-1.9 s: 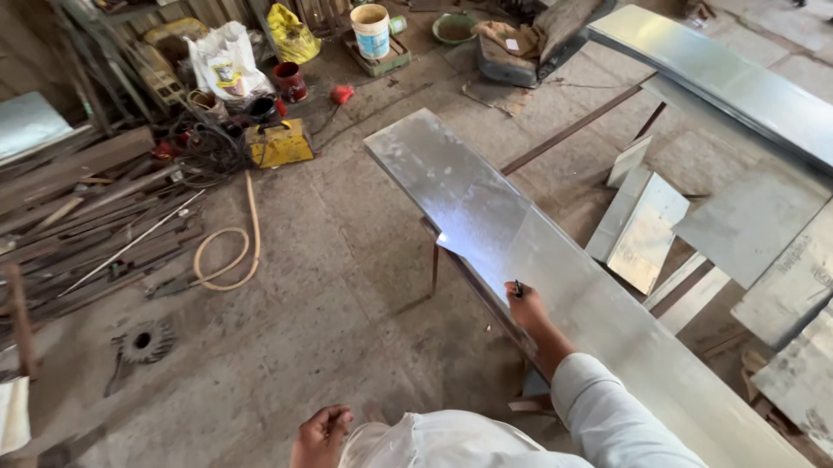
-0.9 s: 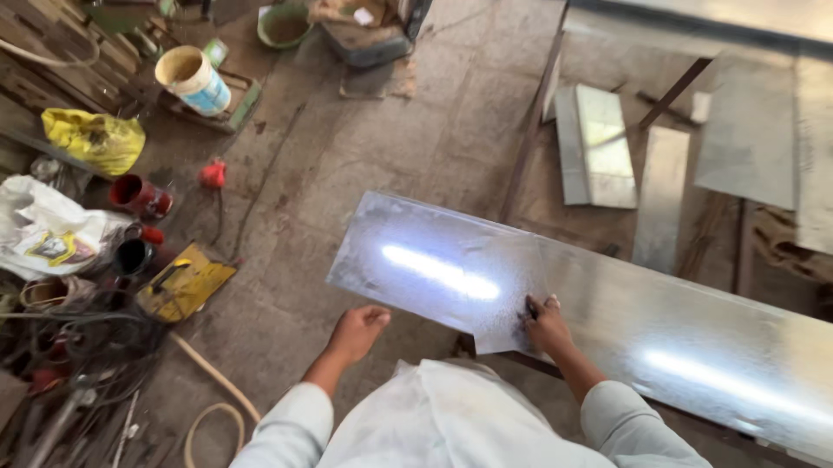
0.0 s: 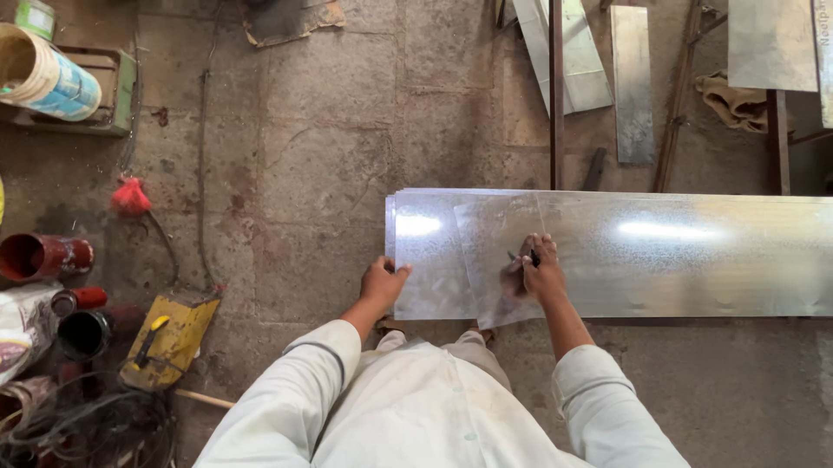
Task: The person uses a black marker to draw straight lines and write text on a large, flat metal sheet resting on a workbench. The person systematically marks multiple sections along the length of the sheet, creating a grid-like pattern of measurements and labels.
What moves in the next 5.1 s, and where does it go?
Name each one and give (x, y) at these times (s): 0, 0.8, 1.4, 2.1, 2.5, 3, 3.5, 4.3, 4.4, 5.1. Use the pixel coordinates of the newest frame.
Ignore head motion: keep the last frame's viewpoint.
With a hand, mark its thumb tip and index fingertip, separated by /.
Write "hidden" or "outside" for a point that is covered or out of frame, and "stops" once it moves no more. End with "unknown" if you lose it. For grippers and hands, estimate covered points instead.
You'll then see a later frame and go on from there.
black marker: (534, 257) (512, 256) (477, 257) (457, 265) (472, 262) (460, 301) (459, 295) (459, 289) stops
small rectangular metal plate: (501, 260) (487, 267) (448, 253) (432, 253) (424, 257) (422, 254) (417, 247) (420, 241) stops
long galvanized metal sheet: (625, 256) (624, 263) (606, 254) (599, 253) (595, 238) stops
left hand: (409, 268)/(394, 266) (432, 274)/(421, 272) (421, 276)/(409, 267) (398, 278)/(385, 271) (405, 321)/(379, 289) (397, 316)/(376, 282) (395, 310)/(381, 281) (397, 305)/(384, 275) (397, 305)/(384, 275) (381, 307)/(375, 291)
right hand: (525, 257)/(536, 233) (507, 261)/(516, 241) (472, 263)/(481, 239) (459, 273)/(459, 244) (471, 267)/(464, 251) (457, 316)/(453, 278) (456, 308)/(451, 275) (459, 302)/(459, 261) stops

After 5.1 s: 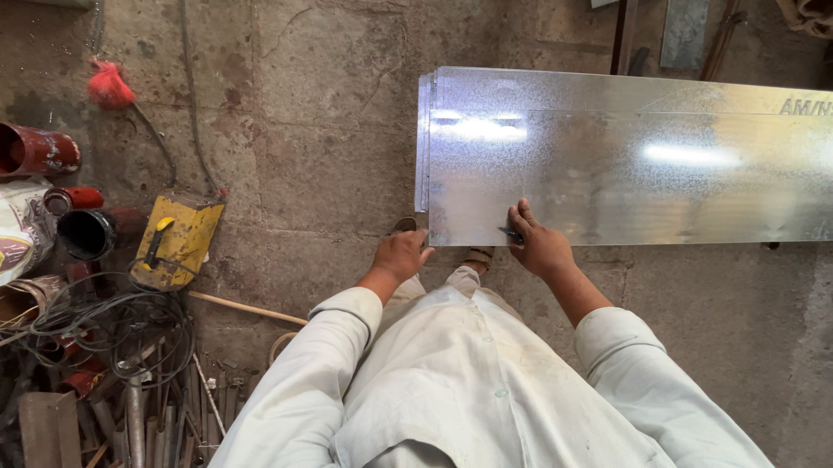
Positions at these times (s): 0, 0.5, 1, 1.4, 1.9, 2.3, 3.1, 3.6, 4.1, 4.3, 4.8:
black marker: (512, 235) (508, 235) (510, 230) (582, 202) (551, 193) (550, 167) (533, 125) (531, 231) (554, 189) (545, 137) (530, 127)
left hand: (431, 250)/(423, 233) (430, 248)/(420, 242) (473, 238)/(498, 188) (467, 232)/(498, 193) (468, 240)/(497, 194) (470, 233)/(500, 196) (470, 231)/(500, 196) (474, 239)/(502, 193) stops
right hand: (514, 248)/(513, 205) (510, 247)/(510, 207) (511, 245)/(510, 205) (558, 209)/(561, 191) (545, 201)/(545, 179) (549, 175)/(552, 162) (534, 135)/(535, 126) (534, 241)/(532, 236) (551, 198)/(552, 192) (545, 145)/(547, 133) (533, 135)/(532, 126)

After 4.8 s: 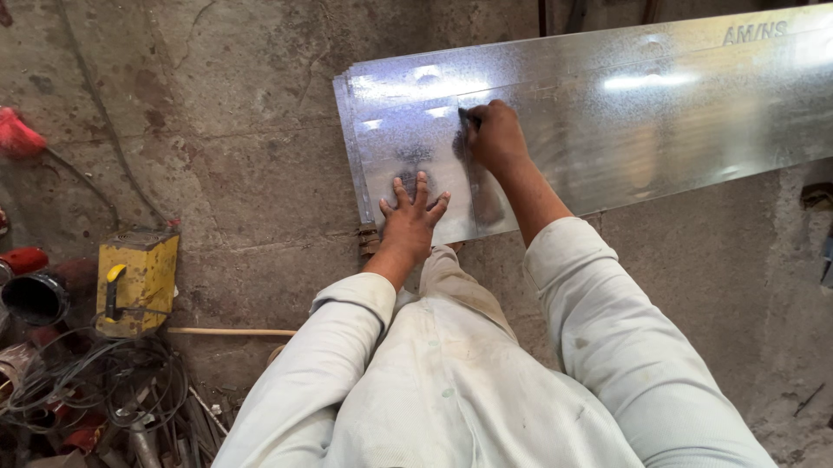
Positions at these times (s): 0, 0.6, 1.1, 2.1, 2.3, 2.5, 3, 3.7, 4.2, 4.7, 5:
black marker: (469, 117) (500, 261) (521, 230) (517, 244) (514, 247) (536, 235) (568, 233) (513, 205) (508, 212) (519, 207) (517, 208)
small rectangular metal plate: (414, 172) (414, 172) (419, 174) (383, 209) (375, 217) (414, 212) (521, 218) (509, 205) (518, 205) stops
left hand: (429, 246)/(449, 192) (432, 251)/(450, 193) (400, 217)/(371, 197) (349, 250)/(340, 257) (340, 261)/(333, 265) (383, 259)/(377, 259) (476, 255)/(462, 247) (471, 249)/(472, 192) (476, 255)/(472, 191) stops
right hand: (472, 126)/(470, 116) (508, 265)/(501, 260) (524, 245)/(512, 235) (518, 264)/(507, 252) (518, 267)/(505, 255) (529, 256)/(522, 241) (564, 225)/(555, 229) (496, 210)/(498, 201) (493, 219)/(497, 209) (500, 211)/(503, 203) (500, 210)/(503, 202)

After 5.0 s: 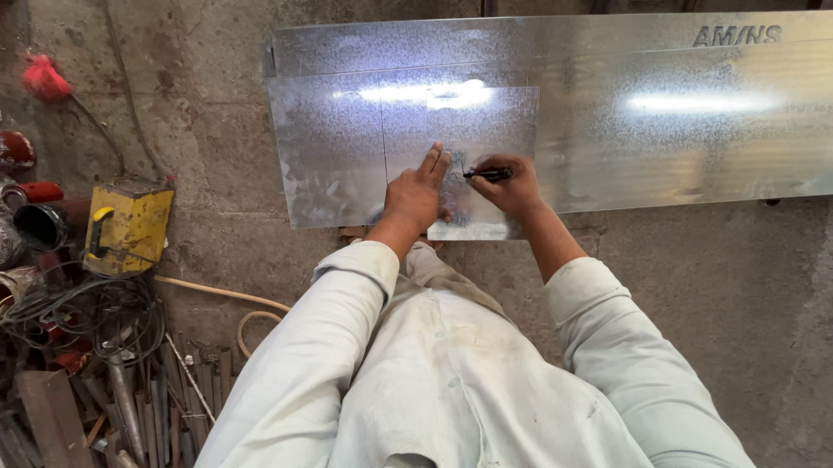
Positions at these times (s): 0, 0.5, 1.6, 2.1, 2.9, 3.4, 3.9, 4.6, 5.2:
black marker: (488, 174) (504, 167) (504, 165) (500, 160) (512, 157) (510, 153) (511, 156) (542, 161) (536, 234)
small rectangular metal plate: (482, 161) (482, 161) (482, 161) (482, 161) (482, 161) (482, 161) (482, 161) (477, 169) (484, 197)
left hand: (445, 219)/(445, 151) (447, 219)/(445, 149) (446, 220)/(444, 151) (445, 220)/(443, 150) (447, 221)/(441, 150) (447, 223)/(440, 152) (444, 226)/(437, 155) (445, 226)/(436, 161) (436, 257)/(432, 255)
right hand: (471, 174)/(475, 167) (486, 174)/(487, 166) (489, 167)/(488, 158) (484, 162)/(485, 153) (494, 154)/(496, 149) (492, 151)/(493, 147) (495, 151)/(496, 147) (528, 151)/(527, 142) (523, 234)/(529, 219)

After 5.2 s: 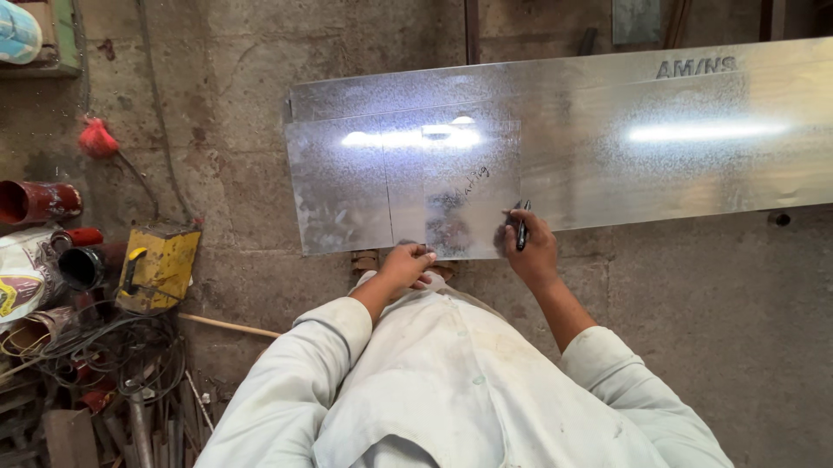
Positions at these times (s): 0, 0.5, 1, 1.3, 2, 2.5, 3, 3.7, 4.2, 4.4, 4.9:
black marker: (522, 226) (510, 251) (500, 232) (497, 227) stops
small rectangular metal plate: (471, 192) (456, 204) (437, 183) (434, 180) stops
left hand: (434, 256)/(430, 256) (415, 266)/(404, 261) (406, 259)/(397, 212) (406, 254)/(396, 208) stops
right hand: (510, 227)/(515, 213) (490, 274)/(507, 242) (481, 253)/(495, 223) (479, 248)/(492, 219) (480, 244)/(492, 216) stops

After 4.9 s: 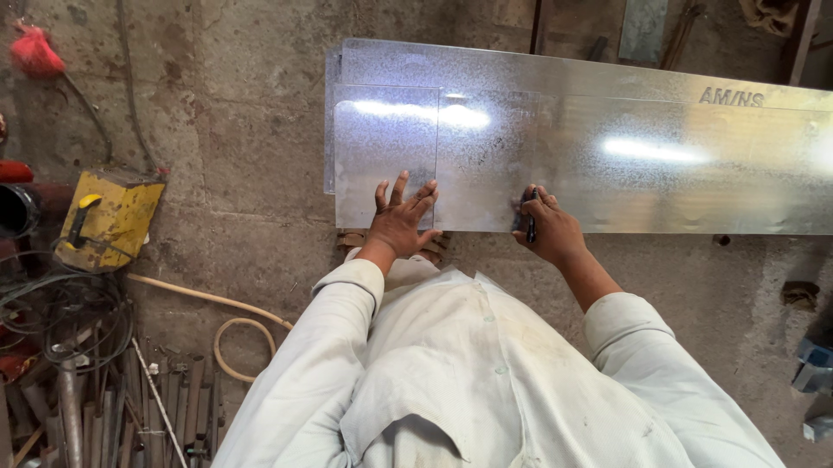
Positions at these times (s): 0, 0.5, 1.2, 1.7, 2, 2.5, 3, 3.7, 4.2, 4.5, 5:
black marker: (531, 217) (524, 216) (522, 211) (564, 154) (558, 111) (556, 92) (571, 93) (557, 95) (556, 90) (554, 90) (541, 167)
small rectangular metal plate: (485, 161) (487, 167) (479, 160) (479, 145) (485, 138) stops
left hand: (437, 234)/(434, 192) (449, 223)/(460, 183) (470, 205)/(489, 185) (467, 204)/(487, 173) (464, 224)/(488, 170) (469, 226)/(491, 167) (474, 190)/(491, 173) (462, 222)/(495, 168) (460, 221)/(494, 168) stops
right hand: (516, 235)/(528, 210) (518, 235)/(524, 206) (511, 225)/(517, 199) (557, 145)/(554, 143) (552, 108)/(550, 103) (554, 86)/(549, 86) (571, 85)/(567, 84) (555, 92)/(553, 87) (552, 90)/(552, 84) (549, 88)/(551, 83) (538, 166)/(539, 159)

